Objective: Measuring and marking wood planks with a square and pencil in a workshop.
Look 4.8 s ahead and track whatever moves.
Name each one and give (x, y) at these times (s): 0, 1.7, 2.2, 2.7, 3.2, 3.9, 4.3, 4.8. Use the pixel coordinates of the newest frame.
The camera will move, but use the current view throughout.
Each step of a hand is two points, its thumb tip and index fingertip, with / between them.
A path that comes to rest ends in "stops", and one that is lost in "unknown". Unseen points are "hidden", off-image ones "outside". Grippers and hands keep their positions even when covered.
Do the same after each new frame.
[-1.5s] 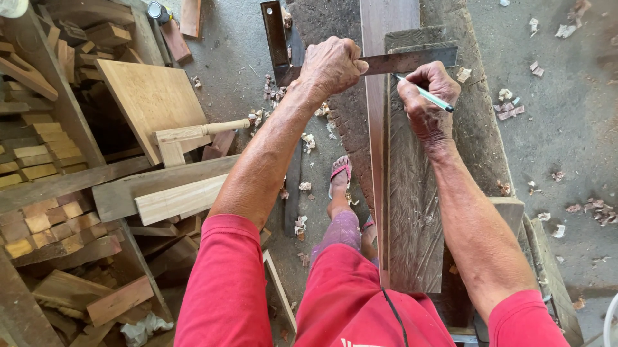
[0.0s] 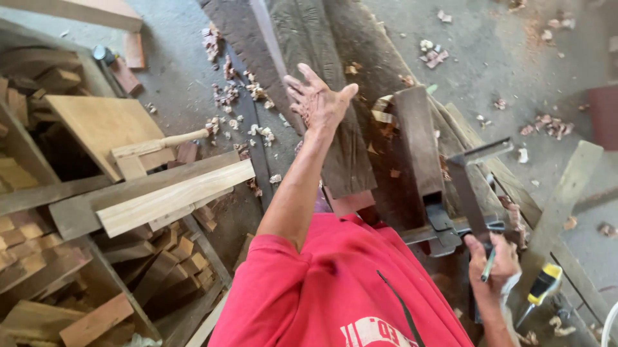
metal try square: (465, 188) (471, 255) stops
green and white pen: (489, 264) hidden hidden hidden (550, 214) (424, 178) (393, 223) (371, 213)
long thin wooden straightedge: (558, 214) (558, 214) (570, 299) (565, 277) (520, 168) (384, 158) (320, 99) (319, 101)
dark weathered plank: (323, 82) (364, 168) (347, 126) (310, 132) stops
left hand: (354, 86)/(296, 63) (382, 276)/(409, 251) (344, 216)/(363, 181) (357, 279)/(356, 275) (363, 313)/(360, 300) (385, 143)/(387, 134) (307, 38)/(268, 22) (325, 59)/(298, 19)

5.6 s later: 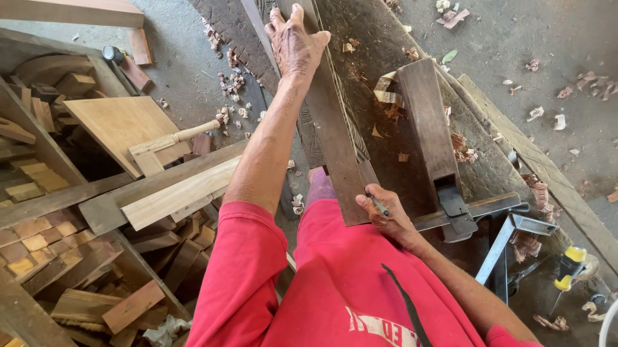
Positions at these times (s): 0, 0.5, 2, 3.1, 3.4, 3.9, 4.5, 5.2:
green and white pen: (380, 205) (380, 206) (387, 221) (389, 219) (393, 222) (398, 220) (399, 224) outside
long thin wooden straightedge: (323, 96) (324, 103) (329, 92) (335, 99) (335, 110) (339, 108) (337, 101) (330, 60)
left hand: (324, 37)/(296, 6) (323, 35)/(300, 8) (340, 31)/(314, 17) (334, 28)/(316, 22) (327, 27)/(311, 12) (332, 22)/(318, 15) (337, 22)/(317, 13) (345, 77)/outside
right hand: (360, 197)/(367, 198) (360, 197)/(370, 203) (365, 213)/(381, 219) (366, 212)/(386, 219) (369, 214)/(385, 221) (374, 213)/(388, 220) (376, 214)/(388, 214) outside

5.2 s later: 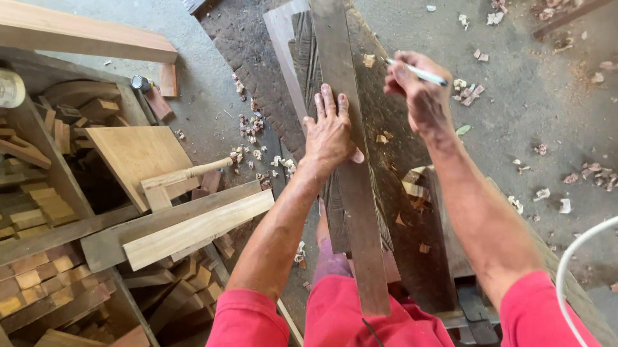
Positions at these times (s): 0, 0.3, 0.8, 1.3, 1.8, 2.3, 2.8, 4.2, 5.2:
green and white pen: (419, 73) (372, 13) (372, 8) (378, 95) (384, 183) (413, 298) (437, 280) (505, 292) (504, 278)
long thin wooden straightedge: (351, 154) (346, 141) (348, 144) (347, 139) (348, 165) (351, 173) (390, 182) (486, 153) (485, 156)
dark weathered plank: hidden hidden hidden hidden hidden hidden hidden (370, 137) (354, 137)
left hand: (360, 162)/(339, 92) (358, 161)/(336, 91) (356, 161)/(336, 93) (357, 159)/(339, 89) (355, 161)/(339, 92) (355, 165)/(333, 95) (365, 211)/(336, 196) (339, 112)/(307, 110) (357, 157)/(384, 142)
right hand: (398, 65)/(393, 59) (358, 10)/outside (354, 1)/(350, 7) (360, 32)/(351, 38) (374, 174)/(371, 165) (398, 290)/(396, 278) (427, 288)/(424, 294) (491, 285)/(488, 290) (489, 272)/(486, 280)

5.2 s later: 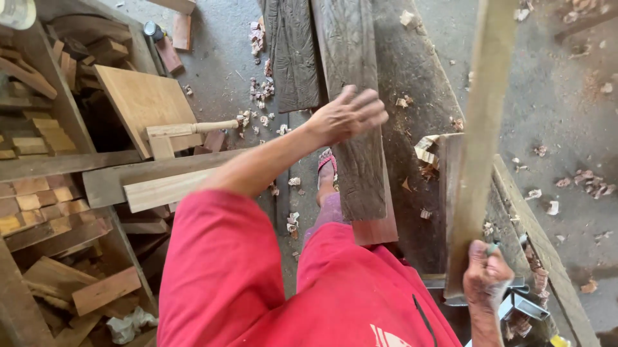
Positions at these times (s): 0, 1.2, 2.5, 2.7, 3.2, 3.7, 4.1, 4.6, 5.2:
green and white pen: (491, 249) (409, 241) (394, 233) stops
long thin wooden straightedge: (482, 130) (374, 99) (364, 138) (366, 140) (361, 138) (364, 130) (365, 125) (366, 127) (366, 144)
left hand: (355, 127)/(383, 112) (373, 121)/(357, 98) (356, 117)/(357, 89) (355, 117)/(356, 89) (372, 103)/(352, 83) (370, 101)/(352, 80) (368, 100)/(354, 81) (374, 99)/(360, 86) (376, 98)/(361, 91)
right hand: (477, 243)/(474, 251) (398, 241)/(402, 243) (384, 234)/(387, 228) (386, 233)/(388, 225) (380, 238)/(381, 235) (385, 235)/(385, 231) stops

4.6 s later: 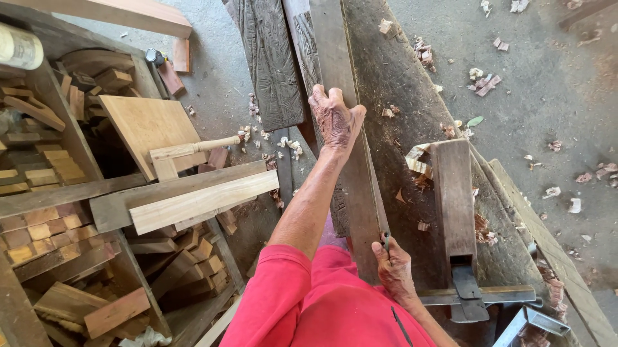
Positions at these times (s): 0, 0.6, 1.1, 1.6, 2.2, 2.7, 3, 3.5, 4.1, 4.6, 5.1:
green and white pen: (386, 241) (385, 243) (386, 242) (386, 241) (392, 245) (410, 244) (444, 128) outside outside (382, 102) (429, 257)
long thin wooden straightedge: (350, 137) (351, 153) (358, 155) (358, 139) (360, 137) (362, 120) (358, 118) (359, 107) (361, 102) (357, 114) (364, 149)
left hand: (355, 109)/(340, 98) (358, 108)/(342, 102) (358, 105)/(345, 99) (364, 107)/(350, 100) (365, 112)/(350, 104) (365, 147)/(349, 88) (368, 147)/(349, 87) (368, 144)/(349, 86) (365, 136)/(351, 85) (360, 135)/(343, 79) (362, 139)/(339, 79)
right hand: (376, 243)/(378, 241) (374, 246)/(378, 239) (376, 244)/(378, 238) (376, 245)/(382, 237) (381, 247)/(383, 242) (402, 239)/(404, 238) (424, 127)/(423, 128) outside outside (375, 101)/(373, 92) (424, 253)/(421, 249)

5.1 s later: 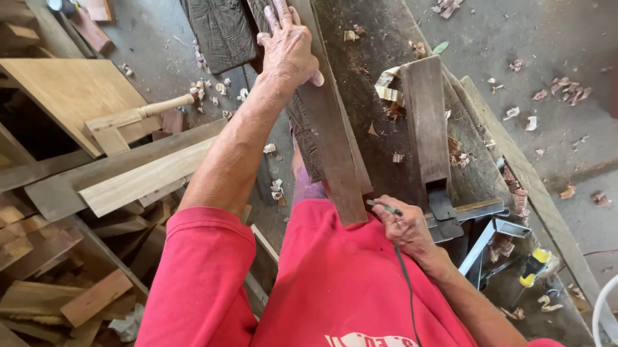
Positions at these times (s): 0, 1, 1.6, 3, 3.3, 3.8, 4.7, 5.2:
green and white pen: (385, 207) (554, 220) (560, 254) (546, 254) (548, 247) (527, 238) (525, 241) (541, 245)
long thin wooden straightedge: (320, 96) (482, 87) (511, 83) (501, 99) (513, 107) (438, 97) (435, 103) (492, 91)
dark weathered plank: (298, 111) (338, 27) outside hidden hidden hidden hidden hidden
smooth reddish plank: (357, 159) (357, 159) (357, 159) (390, 59) (401, 74) (335, 72) (324, 49) (388, 21)
left hand: (317, 84)/(285, 9) (331, 107)/(331, 131) (299, 85)/(306, 66) (407, 182)/(393, 183) (422, 171)/(392, 178) (395, 215)/(372, 190) (382, 189)/(361, 171) (407, 163)/(383, 139)
right hand: (381, 203)/(378, 200) (539, 220)/(539, 229) (542, 259)/(535, 267) (535, 245)/(532, 256) (538, 241)/(534, 253) (516, 231)/(514, 239) (513, 234)/(512, 243) (528, 238)/(529, 250)

